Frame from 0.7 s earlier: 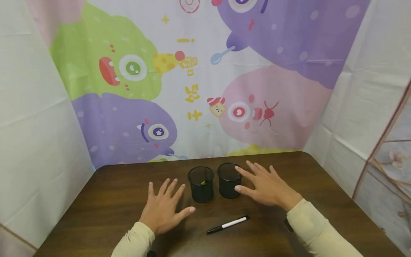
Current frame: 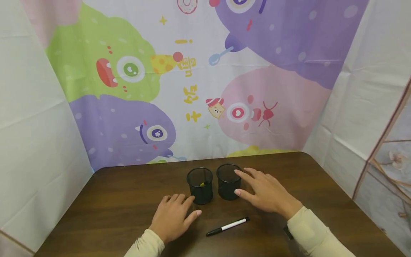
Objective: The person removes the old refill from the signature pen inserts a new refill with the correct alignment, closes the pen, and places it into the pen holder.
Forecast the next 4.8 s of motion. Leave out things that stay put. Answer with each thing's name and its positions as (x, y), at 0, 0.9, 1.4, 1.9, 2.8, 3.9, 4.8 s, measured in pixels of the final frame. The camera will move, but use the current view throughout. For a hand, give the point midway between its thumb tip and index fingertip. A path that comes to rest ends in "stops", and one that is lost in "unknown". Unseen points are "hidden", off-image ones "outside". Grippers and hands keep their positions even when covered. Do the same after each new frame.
black pen front section: (214, 232) (214, 232) (214, 232) (218, 229) (215, 220) (214, 206) (211, 200)
white pen barrel: (234, 224) (234, 224) (234, 224) (234, 224) (231, 217) (229, 203) (227, 198)
left hand: (196, 200) (208, 217) (210, 222) (214, 226) (210, 217) (210, 204) (211, 197)
right hand: (232, 178) (232, 185) (230, 188) (229, 191) (227, 195) stops

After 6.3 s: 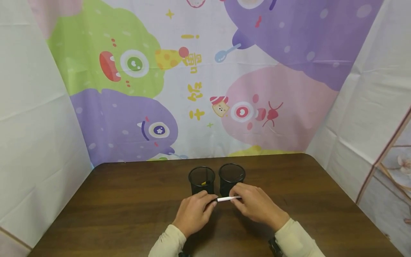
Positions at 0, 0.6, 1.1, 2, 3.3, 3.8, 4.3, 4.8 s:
right hand: (228, 196) (228, 197) (221, 197) (223, 199) (224, 201) stops

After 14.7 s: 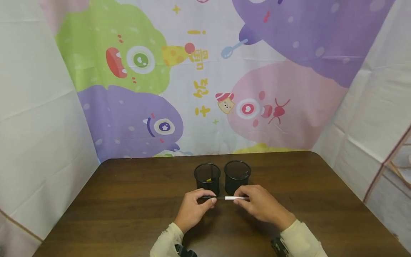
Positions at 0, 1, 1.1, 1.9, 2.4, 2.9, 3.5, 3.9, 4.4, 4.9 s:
white pen barrel: (236, 198) (241, 199) (242, 199) (243, 198) (245, 197) (249, 198) (251, 200) (250, 199) stops
right hand: (231, 197) (236, 198) (237, 198) (240, 197) (241, 198) (243, 197) (248, 201) (248, 202) (248, 201) (246, 198)

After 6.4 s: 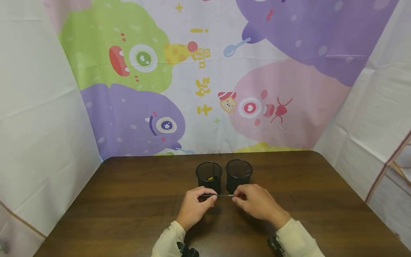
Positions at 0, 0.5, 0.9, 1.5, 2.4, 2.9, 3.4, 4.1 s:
right hand: (230, 195) (226, 196) (224, 195) (222, 194) (223, 193) (223, 193) (226, 192) (227, 191)

